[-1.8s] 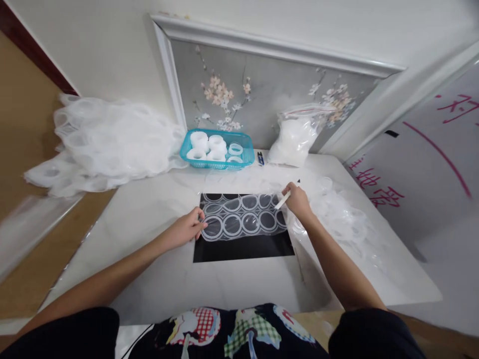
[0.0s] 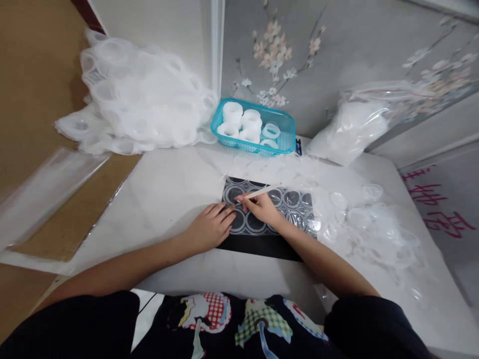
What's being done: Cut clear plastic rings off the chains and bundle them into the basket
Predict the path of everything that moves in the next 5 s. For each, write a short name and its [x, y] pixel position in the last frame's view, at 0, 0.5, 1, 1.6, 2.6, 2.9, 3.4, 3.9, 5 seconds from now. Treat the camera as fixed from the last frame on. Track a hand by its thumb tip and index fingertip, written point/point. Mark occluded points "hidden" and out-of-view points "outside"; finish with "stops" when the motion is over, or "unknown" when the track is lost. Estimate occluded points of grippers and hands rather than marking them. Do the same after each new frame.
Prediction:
translucent plastic sheet of rings: [266, 211] [263, 210] [265, 208] [266, 210] [263, 204] stops
thin white craft knife: [260, 191] [309, 169] [287, 199] [271, 225] [299, 202] [295, 213] [323, 203] [312, 210] [339, 206]
left hand: [230, 226]/[235, 216] [231, 225]/[235, 215] [252, 229]/[254, 214] [249, 230]/[252, 214] [272, 222]/[270, 210] [271, 223]/[271, 210] [290, 220]/[287, 211] [285, 222]/[287, 209] [303, 224]/[304, 211]
right hand: [238, 197]/[236, 206] [277, 164]/[265, 162] [263, 200]/[257, 200] [257, 206]/[250, 206] [279, 200]/[273, 198] [275, 206]/[268, 202] [302, 199]/[292, 199] [292, 203]/[286, 201] [319, 198]/[309, 196]

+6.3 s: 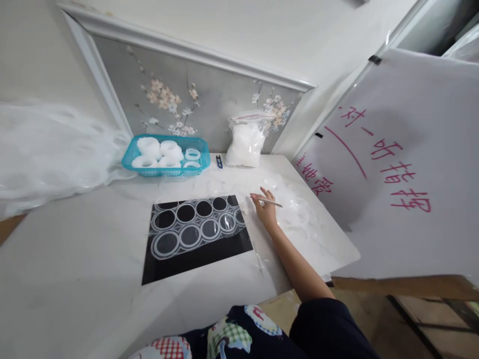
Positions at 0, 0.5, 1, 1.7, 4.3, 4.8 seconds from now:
translucent plastic sheet of rings: [196, 226] [196, 226] [196, 229] [204, 234] [202, 226] [203, 225]
thin white craft knife: [267, 200] [261, 201] [260, 213] [262, 210] [211, 213] [211, 212]
right hand: [254, 197]/[250, 196] [244, 196]/[239, 196] [243, 214]/[237, 217] [242, 211]/[239, 212] [189, 220]/[187, 222] [189, 219]/[188, 221]

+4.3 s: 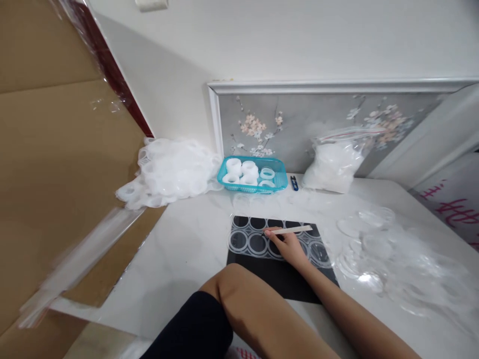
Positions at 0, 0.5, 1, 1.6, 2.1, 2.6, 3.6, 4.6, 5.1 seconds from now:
thin white craft knife: [290, 230] [290, 230] [292, 229] [263, 230] [264, 259] [289, 244] [304, 246] [370, 226] [338, 255]
right hand: [267, 231]/[263, 232] [267, 230]/[264, 231] [267, 232]/[264, 231] [242, 240]/[242, 243] [244, 251]/[240, 253] [266, 246]/[264, 248] [286, 246]/[282, 248] [333, 221]/[323, 219] [311, 252]/[304, 251]

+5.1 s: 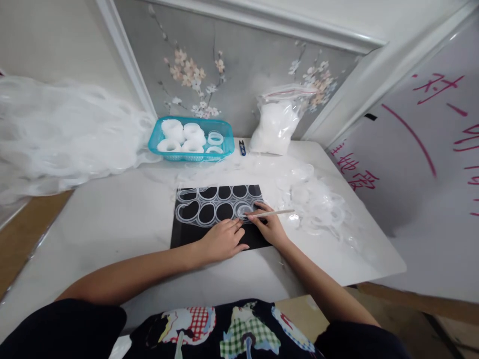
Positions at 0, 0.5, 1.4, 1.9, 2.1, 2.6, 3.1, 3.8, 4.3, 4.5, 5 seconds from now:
translucent plastic sheet of rings: [219, 206] [219, 206] [221, 205] [221, 205] [221, 205] [221, 205] [220, 206] [221, 208] [215, 217] [215, 219] [220, 218]
thin white craft knife: [271, 213] [272, 217] [286, 208] [285, 212] [285, 213] [285, 213] [274, 232] [286, 223] [269, 217] [243, 227] [207, 205]
left hand: [248, 247]/[243, 233] [249, 247]/[244, 232] [265, 245]/[261, 227] [264, 242]/[261, 225] [264, 241]/[260, 224] [264, 241]/[259, 224] [265, 245]/[260, 223] [203, 233]/[200, 225] [181, 255]/[201, 249] [188, 299]/[207, 299] [190, 272]/[207, 260]
right hand: [251, 216]/[246, 216] [249, 219]/[244, 219] [264, 211]/[259, 210] [264, 212]/[259, 210] [264, 212]/[259, 210] [263, 213]/[259, 211] [264, 213]/[258, 212] [264, 221]/[257, 222] [245, 220]/[241, 221] [221, 231]/[216, 234] [187, 217]/[186, 219]

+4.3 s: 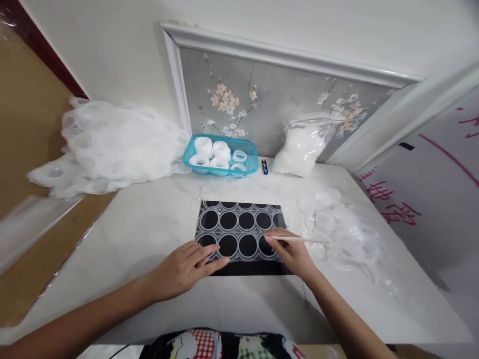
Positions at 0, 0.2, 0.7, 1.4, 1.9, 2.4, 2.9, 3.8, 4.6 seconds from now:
thin white craft knife: [295, 239] [267, 246] [230, 217] [222, 244] [255, 221] [249, 231] [251, 230] [272, 224] [267, 230]
left hand: [205, 265]/[225, 262] [209, 313]/[228, 317] [209, 284]/[227, 275] [201, 307]/[222, 262] [221, 282]/[228, 247] [224, 280]/[228, 247] [223, 280]/[228, 245] [245, 277]/[246, 240] [246, 274]/[244, 240]
right hand: [269, 239]/[263, 239] [244, 247]/[238, 248] [211, 227]/[209, 229] [214, 228]/[208, 229] [233, 227]/[230, 228] [230, 232]/[226, 233] [230, 232]/[227, 233] [251, 226]/[246, 228] [247, 228]/[242, 227]

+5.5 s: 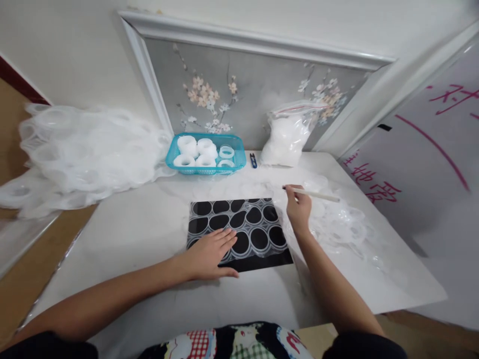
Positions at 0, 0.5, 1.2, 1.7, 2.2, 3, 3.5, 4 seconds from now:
thin white craft knife: [312, 193] [280, 214] [284, 208] [287, 211] [287, 212] [278, 210] [274, 221] [332, 200]
left hand: [239, 276]/[238, 239] [256, 258]/[253, 233] [258, 258]/[256, 235] [263, 222]/[264, 209] [241, 222]/[239, 222] [253, 246]/[255, 232] [254, 246]/[257, 232] [264, 243]/[262, 235]
right hand: [284, 189]/[278, 190] [282, 208]/[279, 209] [286, 199]/[286, 201] [279, 207]/[276, 208] [271, 212]/[268, 213] [259, 214]/[256, 215] [254, 224]/[253, 221] [308, 189]/[306, 192]

